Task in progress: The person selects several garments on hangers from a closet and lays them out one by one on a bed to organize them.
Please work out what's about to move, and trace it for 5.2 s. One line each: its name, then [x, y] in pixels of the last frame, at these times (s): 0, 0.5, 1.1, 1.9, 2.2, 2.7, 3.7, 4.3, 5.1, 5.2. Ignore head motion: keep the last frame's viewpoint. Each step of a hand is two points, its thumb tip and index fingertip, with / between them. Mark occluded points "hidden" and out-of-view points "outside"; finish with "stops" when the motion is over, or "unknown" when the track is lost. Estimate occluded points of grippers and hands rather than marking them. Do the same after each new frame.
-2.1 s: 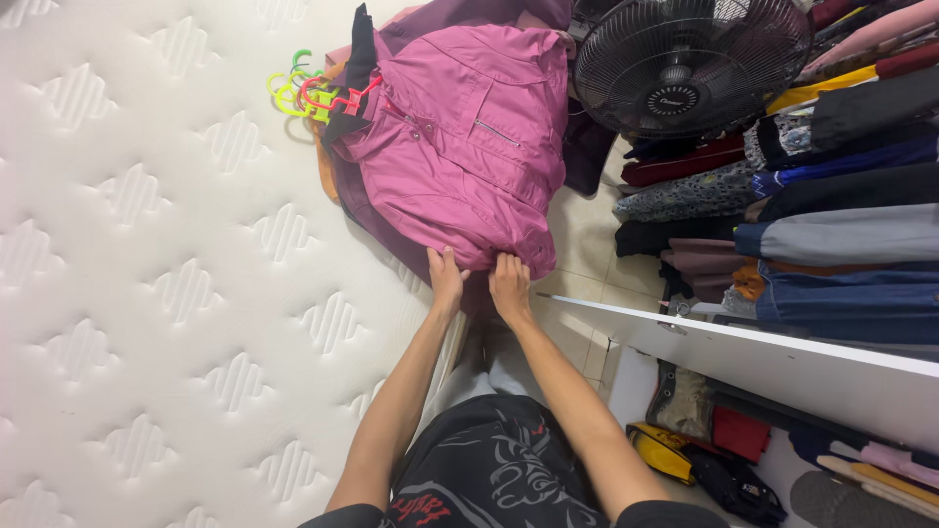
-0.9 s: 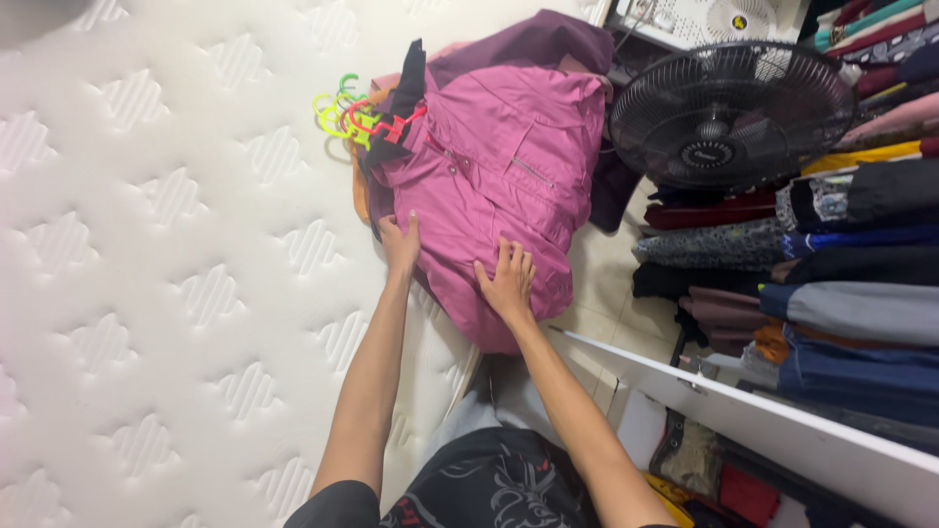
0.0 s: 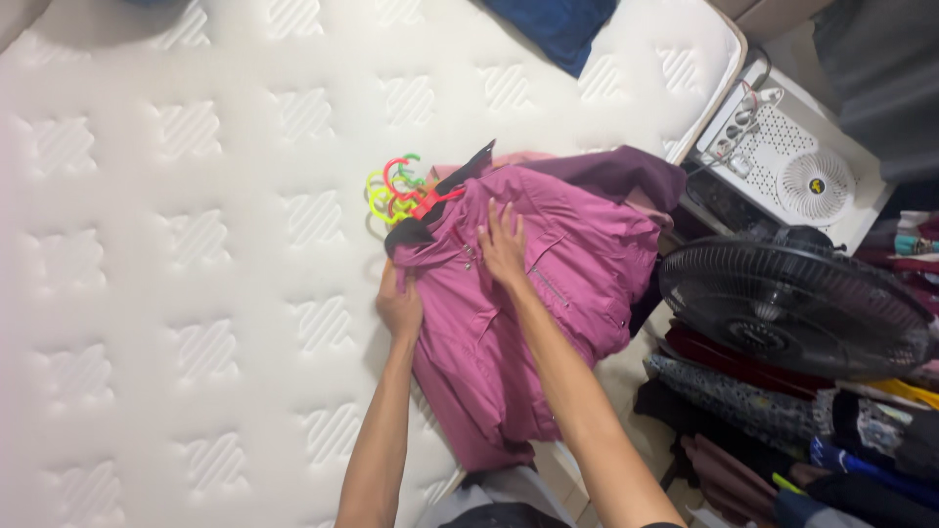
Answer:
left hand: [409, 272]/[397, 254] [471, 299]/[424, 268] [457, 300]/[424, 263] outside outside outside unknown
right hand: [479, 229]/[492, 199] [459, 236]/[471, 210] [494, 276]/[505, 257] outside outside outside unknown

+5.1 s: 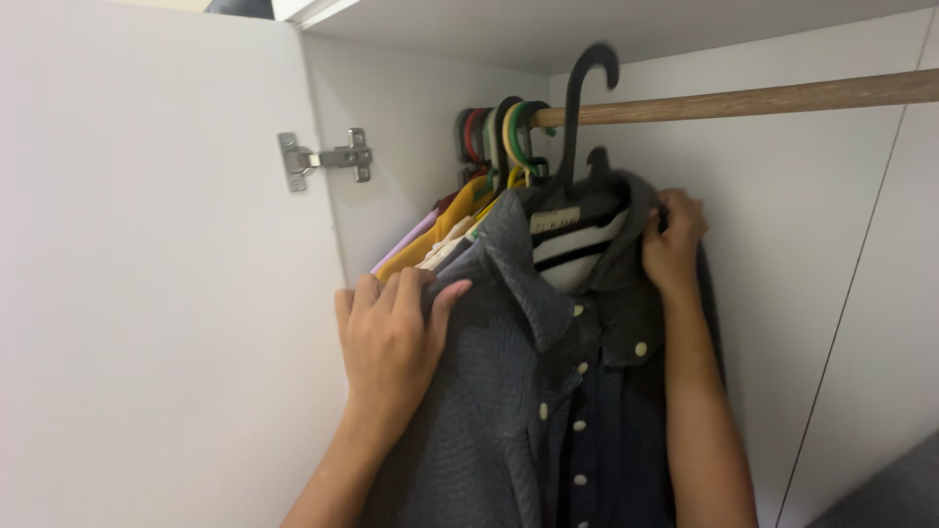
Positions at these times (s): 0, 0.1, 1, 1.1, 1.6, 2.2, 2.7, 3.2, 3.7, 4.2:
dark gray buttoned jacket on hanger: [550, 374] [555, 385] outside outside hidden hidden outside outside outside outside
left hand: [461, 286]/[426, 293] [460, 300]/[416, 310] outside outside unknown
right hand: [653, 208]/[654, 203] [660, 211]/[660, 208] outside outside outside outside outside outside outside outside

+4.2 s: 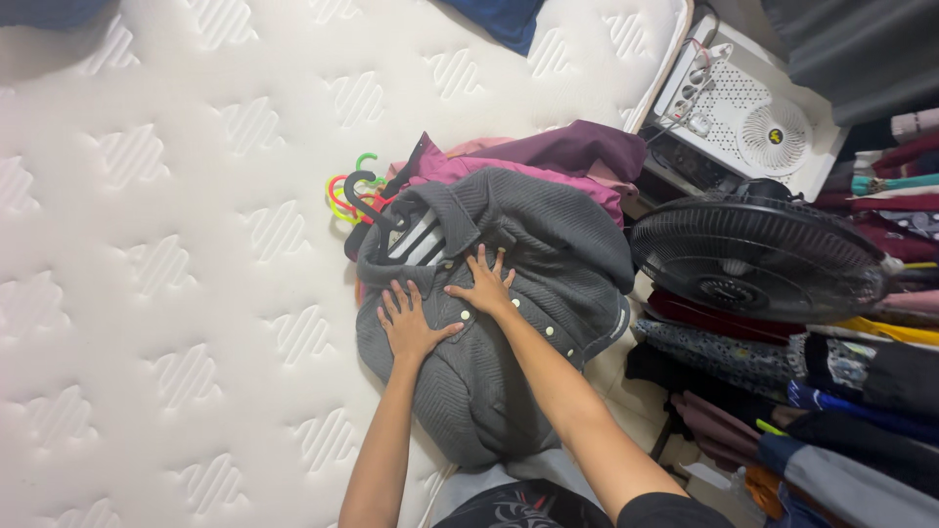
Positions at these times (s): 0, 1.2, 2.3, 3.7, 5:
dark gray buttoned jacket on hanger: [491, 301] [491, 301] [491, 301] [499, 340] [501, 338]
left hand: [463, 329]/[407, 281] [535, 227]/[505, 177] [491, 380]/[469, 336] [520, 451]/[510, 440] [422, 318]/[348, 308]
right hand: [445, 295]/[466, 253] [532, 222]/[569, 196] [487, 395]/[509, 360] [543, 465]/[562, 441] [466, 248]/[458, 189]

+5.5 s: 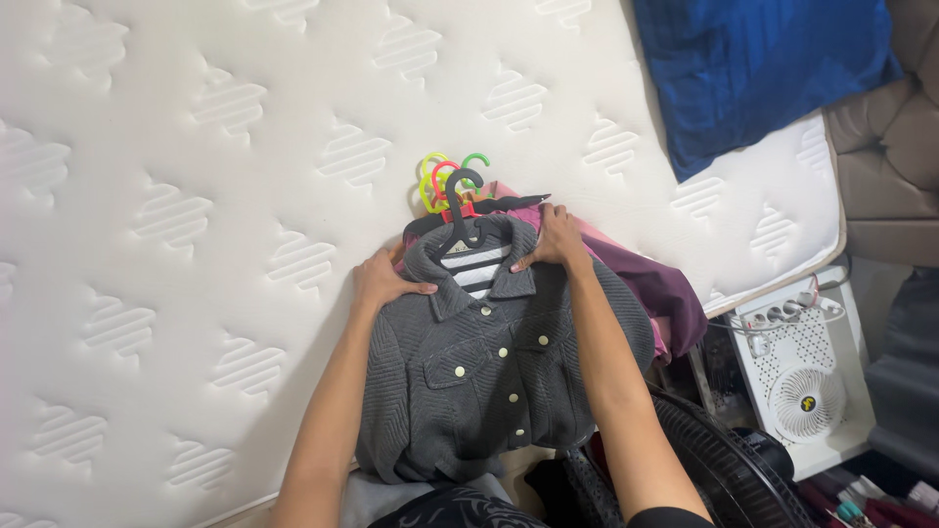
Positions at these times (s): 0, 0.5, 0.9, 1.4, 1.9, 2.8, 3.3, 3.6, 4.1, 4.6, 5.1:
pink jacket on red hanger: [525, 216] [530, 210] [537, 205] [551, 178] [522, 188] [533, 202] [533, 202] [533, 202] [533, 202] [533, 202] hidden
bundle of purple and orange clothes on hangers: [646, 282] [649, 281] [656, 276] [663, 265] [652, 290] [694, 306] stops
left hand: [434, 292]/[389, 256] [432, 283]/[393, 254] [433, 279]/[395, 262] [414, 265]/[372, 249] [417, 259]/[379, 242] [427, 330]/[408, 307] [429, 469]/[430, 456] outside outside outside outside
right hand: [516, 270]/[548, 206] [522, 264]/[546, 215] [526, 262]/[547, 208] [536, 242]/[565, 197] [505, 241]/[533, 205] [494, 343]/[521, 328] [465, 470]/[474, 470] outside outside outside outside

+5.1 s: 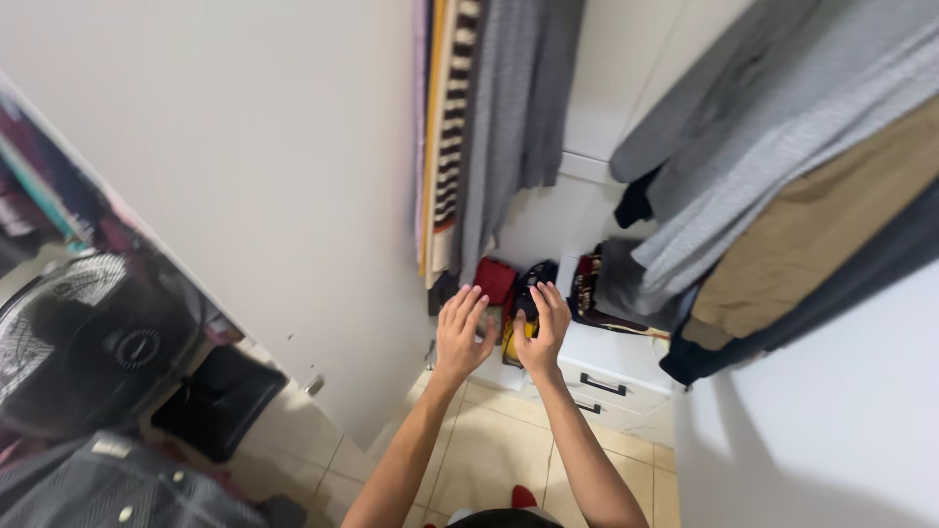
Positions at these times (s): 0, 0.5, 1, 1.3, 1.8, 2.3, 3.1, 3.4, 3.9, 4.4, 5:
blue-gray half-zip sweater on hanger: [516, 110] [516, 110] [516, 110] [516, 110] [516, 110] outside outside outside [515, 212] [438, 451] outside
left hand: [487, 317]/[484, 296] [498, 261]/[498, 237] [514, 176]/[512, 150] [544, 111]/[544, 79] outside outside outside outside [457, 194]/[439, 210] outside outside
right hand: [523, 311]/[534, 288] [534, 271]/[546, 249] [547, 195]/[560, 171] [562, 133]/[577, 107] outside outside outside outside [545, 132]/[539, 133] [444, 358]/[443, 348] outside

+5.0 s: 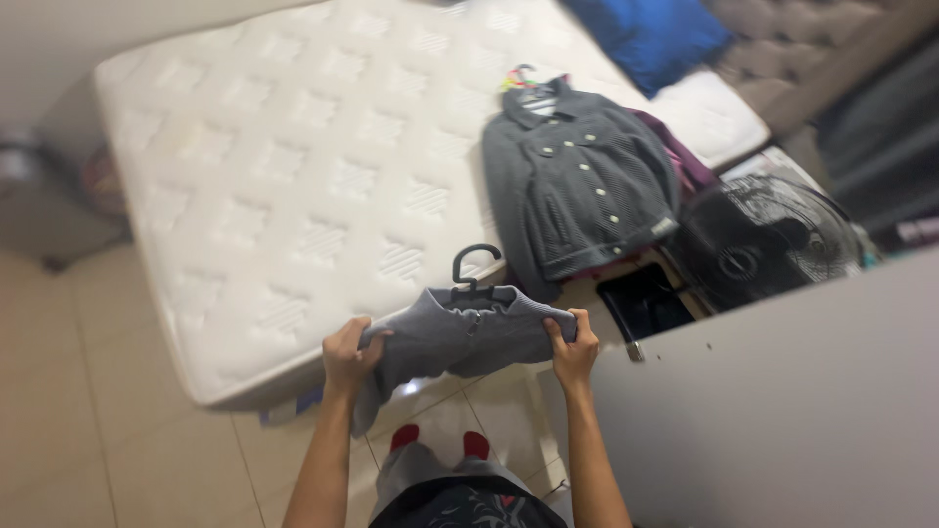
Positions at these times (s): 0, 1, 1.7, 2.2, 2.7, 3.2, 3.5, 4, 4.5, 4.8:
blue-gray half-zip sweater on hanger: [462, 340] [405, 173] [395, 188] stops
left hand: [387, 323]/[371, 323] [326, 170]/[299, 184] [323, 176]/[305, 181] [353, 210]/[324, 197] [360, 194]/[334, 179] [372, 179]/[351, 162] [369, 182]/[349, 165] [301, 229]/[277, 225] [295, 330]/[269, 340] [272, 382]/[243, 398]
right hand: [547, 318]/[563, 317] [461, 132]/[482, 131] [417, 145]/[436, 146] [414, 185]/[428, 162] [404, 182]/[415, 152] [407, 181]/[418, 150] [407, 182]/[414, 151] [333, 213]/[320, 198] [312, 281]/[291, 274] [271, 319]/[244, 315]

